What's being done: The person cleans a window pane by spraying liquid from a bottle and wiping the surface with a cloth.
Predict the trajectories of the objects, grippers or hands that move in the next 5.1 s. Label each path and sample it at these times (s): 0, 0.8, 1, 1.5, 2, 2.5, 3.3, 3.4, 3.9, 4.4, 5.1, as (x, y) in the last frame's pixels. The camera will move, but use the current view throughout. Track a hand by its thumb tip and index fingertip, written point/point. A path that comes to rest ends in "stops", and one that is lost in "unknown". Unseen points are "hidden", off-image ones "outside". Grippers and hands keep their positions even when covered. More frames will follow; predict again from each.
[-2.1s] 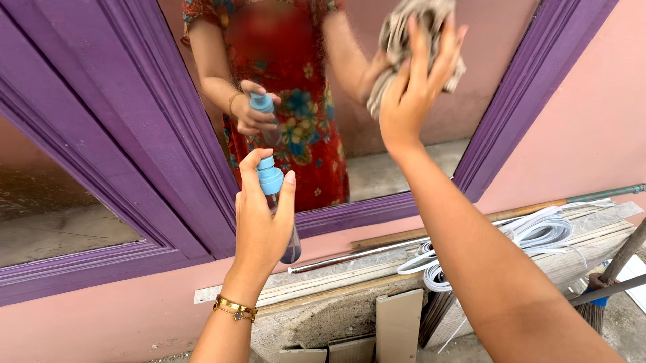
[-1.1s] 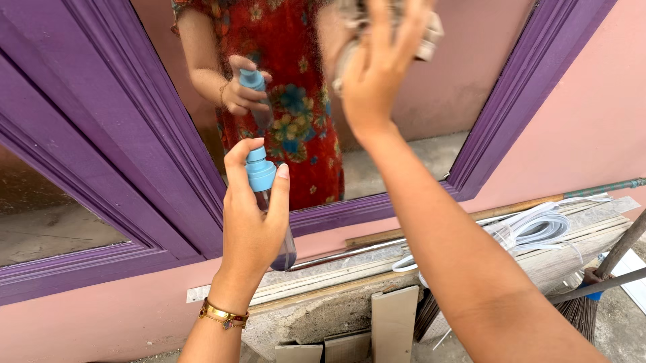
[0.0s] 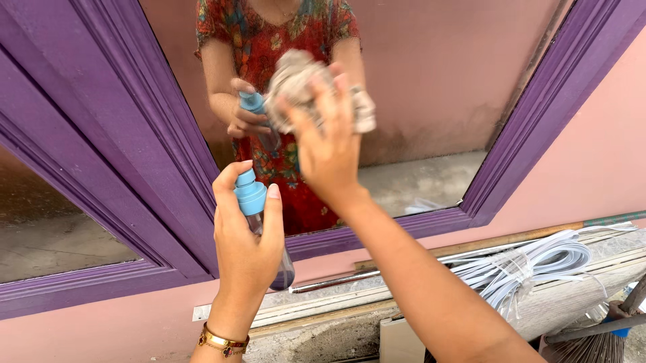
clear spray bottle with blue cap: (256, 222) (265, 281) (268, 284) (222, 294) (213, 279) (228, 264) (272, 250) (272, 249) (302, 248) (375, 208) (393, 201)
crumpled beige cloth: (318, 97) (408, 202) (408, 203) (391, 194) (299, 227) (274, 217) (273, 201) (297, 207) (416, 148) (425, 184) (438, 193)
left hand: (276, 191)/(250, 168) (280, 260)/(269, 238) (285, 265)/(275, 243) (243, 266)/(226, 244) (236, 252)/(225, 230) (252, 239)/(238, 218) (297, 227)/(284, 200) (298, 225)/(284, 204) (330, 227)/(316, 201) (403, 188)/(389, 167) (422, 184)/(411, 162)
right hand: (304, 129)/(287, 107) (402, 218)/(394, 201) (401, 220)/(394, 200) (385, 199)/(402, 178) (299, 252)/(289, 245) (265, 244)/(255, 236) (262, 236)/(251, 212) (286, 240)/(273, 225) (408, 167)/(404, 146) (421, 196)/(413, 185) (430, 206)/(446, 186)

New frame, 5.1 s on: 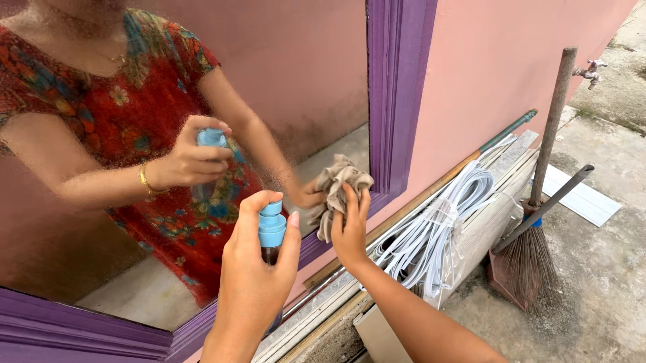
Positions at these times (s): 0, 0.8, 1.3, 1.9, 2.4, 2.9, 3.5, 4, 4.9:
clear spray bottle with blue cap: (271, 254) (247, 297) (271, 302) (231, 317) (209, 342) outside outside (224, 300) outside
crumpled beige cloth: (341, 194) (229, 214) (332, 128) (339, 164) (238, 233) (300, 139) (344, 137) (345, 194) outside
left hand: (295, 220)/(275, 200) (277, 252)/(252, 227) (303, 262)/(279, 239) (264, 276)/(237, 256) (239, 298)/(209, 276) (238, 319)/(213, 299) (220, 316)/(193, 302) (243, 284)/(222, 276) outside
right hand: (339, 208)/(345, 184) (231, 247)/(224, 223) (326, 154)/(329, 121) (333, 184)/(333, 156) (241, 266)/(230, 258) (287, 165)/(298, 134) (335, 167)/(351, 130) (337, 217)/(348, 184) outside

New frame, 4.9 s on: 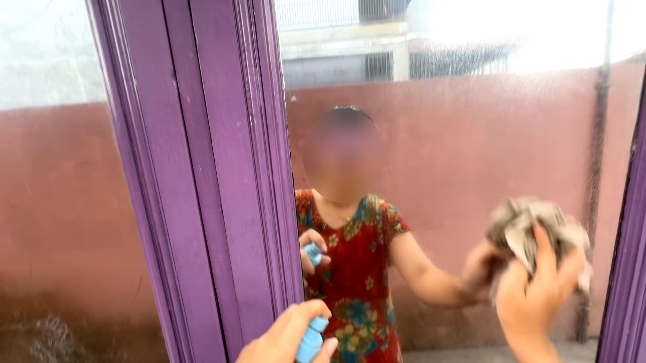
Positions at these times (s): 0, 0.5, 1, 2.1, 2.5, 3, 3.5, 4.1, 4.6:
clear spray bottle with blue cap: (308, 349) (181, 163) outside outside outside outside (187, 19) (182, 13) (180, 14)
crumpled beige cloth: (539, 242) (336, 184) (316, 8) outside outside outside (457, 35) outside (462, 7)
left hand: (332, 338)/(321, 307) (209, 143)/(198, 103) outside outside outside outside outside outside outside
right hand: (521, 258)/(533, 227) (346, 208)/(326, 190) (305, 38)/outside outside outside (294, 20)/outside (438, 43)/(464, 4) outside (447, 27)/outside

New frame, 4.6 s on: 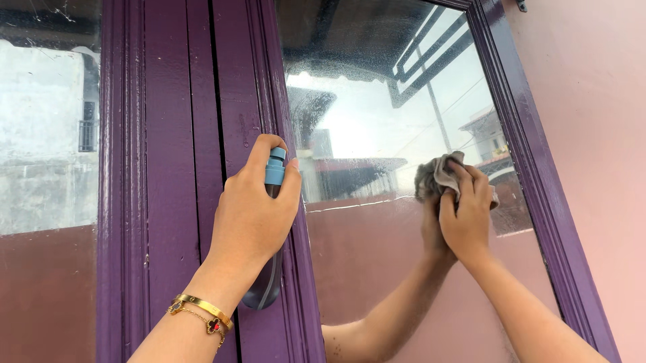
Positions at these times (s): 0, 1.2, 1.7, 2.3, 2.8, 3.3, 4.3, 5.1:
clear spray bottle with blue cap: (272, 196) (279, 198) (435, 214) (472, 161) (319, 174) (319, 197) (315, 204) (311, 204)
crumpled beige cloth: (456, 184) (336, 256) (523, 217) (526, 208) (372, 238) (499, 175) (397, 120) (463, 180)
left hand: (294, 168)/(285, 158) (303, 166)/(288, 155) (461, 198)/(451, 170) (506, 136)/(489, 127) (339, 143)/(325, 113) (334, 169)/(317, 138) (325, 174)/(308, 139) (322, 175)/(307, 145)
right hand: (448, 194)/(451, 164) (337, 283)/(325, 248) (514, 225)/(516, 205) (518, 199)/(545, 176) (382, 251)/(363, 216) (490, 166)/(503, 142) (391, 134)/(393, 100) (459, 182)/(461, 157)

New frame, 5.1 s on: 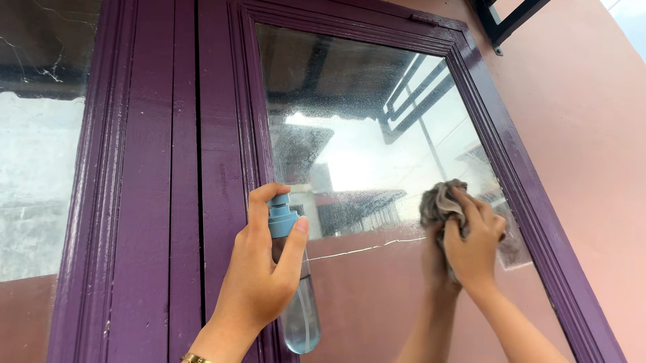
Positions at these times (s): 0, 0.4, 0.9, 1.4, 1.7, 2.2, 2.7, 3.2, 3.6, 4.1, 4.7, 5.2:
clear spray bottle with blue cap: (290, 257) (289, 259) (282, 254) (284, 252) outside outside outside outside outside outside outside outside
crumpled beige cloth: (456, 220) (373, 275) (494, 276) (403, 327) outside outside outside outside outside outside outside outside
left hand: (301, 226)/(286, 194) (302, 223)/(286, 193) (291, 217)/(277, 188) (289, 207)/(274, 183) (332, 328)/(298, 283) outside outside outside outside outside outside outside
right hand: (453, 222)/(453, 196) (368, 297)/(363, 262) (489, 285)/(497, 258) outside/(397, 324) outside/(584, 350) outside/(528, 353) outside outside/(557, 343) outside outside/(582, 344) outside outside

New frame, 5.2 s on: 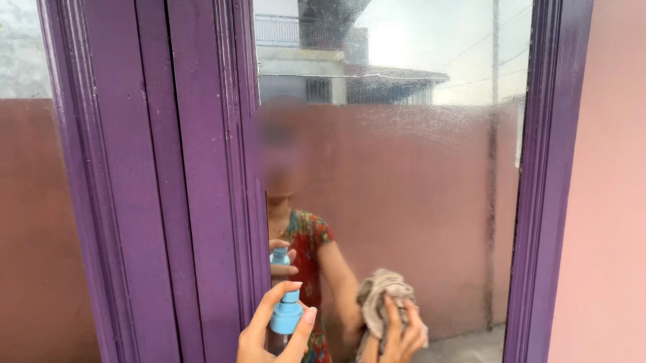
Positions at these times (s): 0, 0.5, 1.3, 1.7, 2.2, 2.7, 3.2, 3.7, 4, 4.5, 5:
clear spray bottle with blue cap: (280, 340) outside outside outside outside outside outside outside outside outside outside
crumpled beige cloth: (390, 309) (475, 248) (477, 255) (475, 255) (473, 275) (343, 350) (373, 362) (405, 219) (350, 348) (341, 258) (480, 267)
left hand: (312, 314)/(300, 287) (311, 344)/(291, 315) outside/(352, 339) outside/(375, 362) outside outside outside outside outside outside outside/(315, 353)
right hand: (378, 321)/(387, 303) (457, 256)/(470, 230) (468, 264)/(480, 245) (467, 263)/(479, 245) (465, 284)/(477, 265) outside outside (395, 244)/(411, 210) outside/(333, 357) (337, 281)/(316, 257) (461, 290)/(455, 264)

